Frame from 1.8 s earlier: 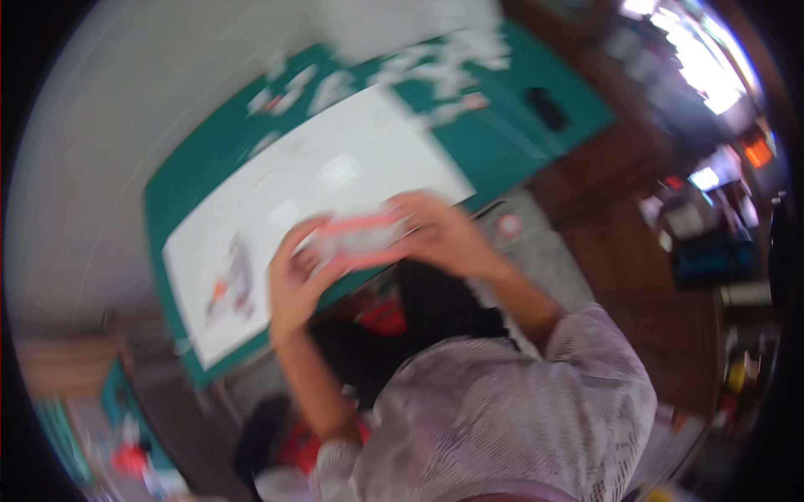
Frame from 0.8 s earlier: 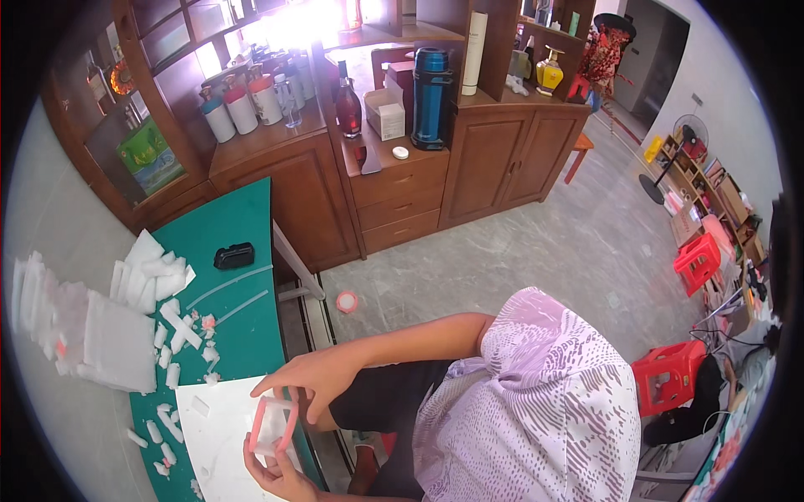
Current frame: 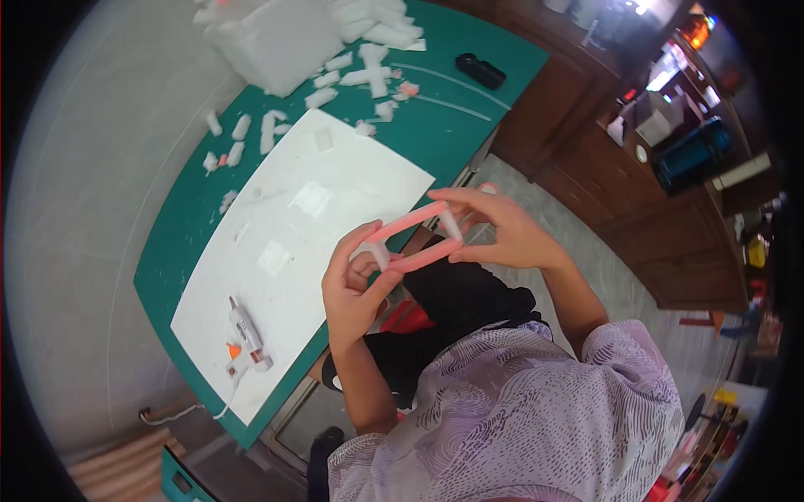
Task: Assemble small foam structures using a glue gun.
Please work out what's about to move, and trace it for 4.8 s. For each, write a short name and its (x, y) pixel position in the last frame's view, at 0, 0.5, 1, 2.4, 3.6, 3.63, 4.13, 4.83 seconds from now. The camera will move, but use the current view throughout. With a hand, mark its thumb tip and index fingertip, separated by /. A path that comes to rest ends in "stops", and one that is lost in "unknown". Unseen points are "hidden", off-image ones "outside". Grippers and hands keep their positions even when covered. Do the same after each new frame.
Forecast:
pink and white foam frame: (413, 238) (427, 239) (457, 202) (419, 264) (367, 291) (367, 292) (387, 258) (379, 176)
left hand: (397, 273)/(372, 227) (422, 284)/(382, 226) (256, 330)/(218, 302) (403, 312)/(330, 258) (382, 318)/(320, 276) (382, 318)/(320, 275) (384, 290)/(328, 242) (365, 216)/(308, 154)
right hand: (455, 260)/(433, 194) (469, 251)/(438, 188) (482, 237)/(453, 170) (449, 277)/(411, 212) (427, 291)/(391, 230) (427, 289)/(390, 229) (431, 261)/(394, 204) (418, 195)/(391, 123)

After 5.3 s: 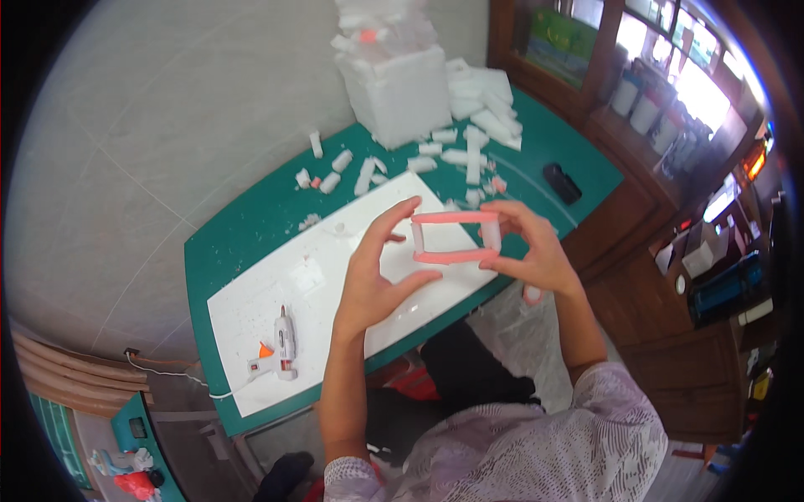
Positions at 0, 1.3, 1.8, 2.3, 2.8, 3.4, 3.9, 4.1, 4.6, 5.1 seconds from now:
pink and white foam frame: (456, 236) outside outside outside outside hidden hidden hidden hidden hidden
left hand: (440, 274)/(410, 202) (416, 275)/(415, 254) (415, 274)/(415, 254) (414, 274)/(414, 254) (415, 276)/(415, 257) (409, 269)/(413, 258) (407, 269)/(410, 261) (407, 270)/(410, 262) (405, 271)/(408, 263) (384, 252)/(386, 241)
right hand: (486, 264)/(488, 203) outside outside outside outside (469, 224)/(463, 207) (467, 265)/(460, 251) stops

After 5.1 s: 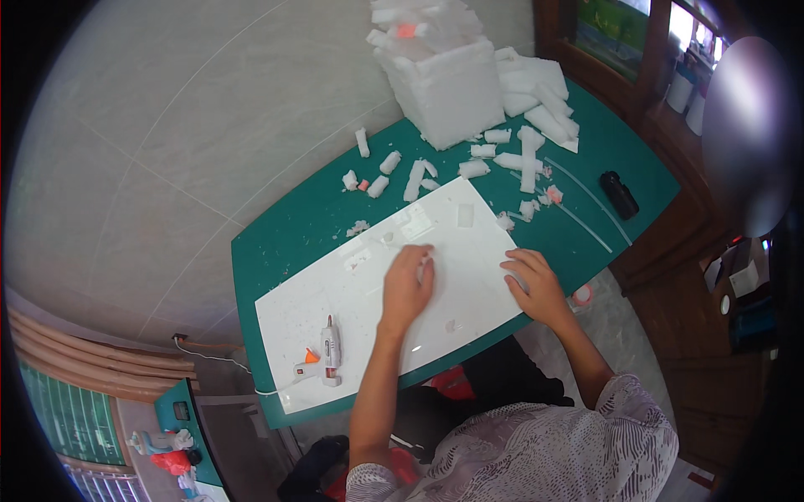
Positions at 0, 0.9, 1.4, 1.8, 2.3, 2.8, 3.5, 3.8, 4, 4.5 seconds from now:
white foam strip: (413, 181) (414, 173) (346, 139) (351, 135) (385, 167) (424, 299) (423, 299) (423, 240) (423, 242) (450, 239)
white foam strip: (362, 142) (362, 142) (362, 142) (360, 134) (399, 177) (427, 309) (420, 308) stops
left hand: (429, 263)/(431, 253) (402, 194)/(397, 177) (351, 149)/(340, 146) (350, 148)/(341, 145) (355, 190)/(360, 174) (408, 321)/(408, 301) (407, 327)/(400, 310) (390, 333)/(372, 310) (309, 370)/(295, 354) (354, 368)/(350, 357)
right hand: (511, 280)/(508, 267) (507, 288)/(504, 278) (509, 291)/(504, 280) (508, 291)/(503, 281) (509, 286)/(504, 276) (453, 298)/(445, 281) (439, 304)/(429, 289) (436, 254)/(434, 232) (438, 254)/(437, 234) (488, 205)/(481, 197)

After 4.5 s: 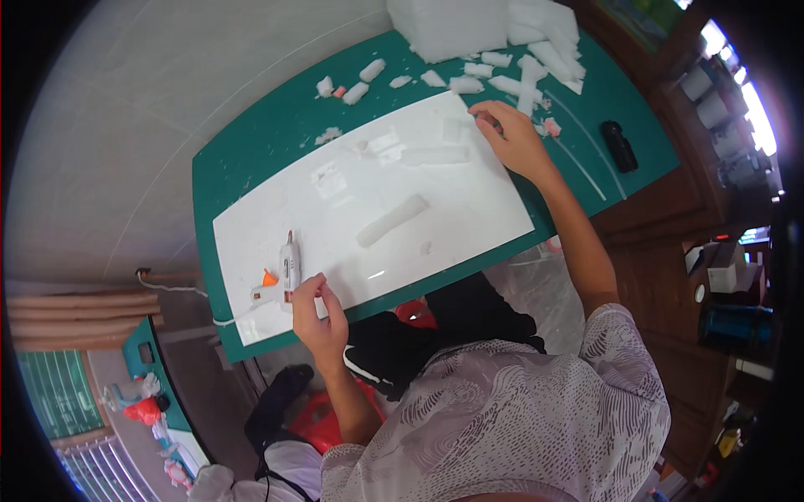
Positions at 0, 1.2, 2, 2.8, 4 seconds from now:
white hot glue gun: (290, 266) (242, 208) (300, 201) (304, 208) (273, 204)
white foam strip: (392, 221) (383, 185) (389, 167) (387, 163) (381, 168)
left hand: (318, 293)/(314, 280) (253, 221)/(246, 209) (304, 218)/(302, 198) (309, 224)/(306, 219) (291, 218)/(291, 201)
right hand: (482, 125)/(475, 115) (401, 190)/(394, 172) (406, 173)/(397, 157) stops

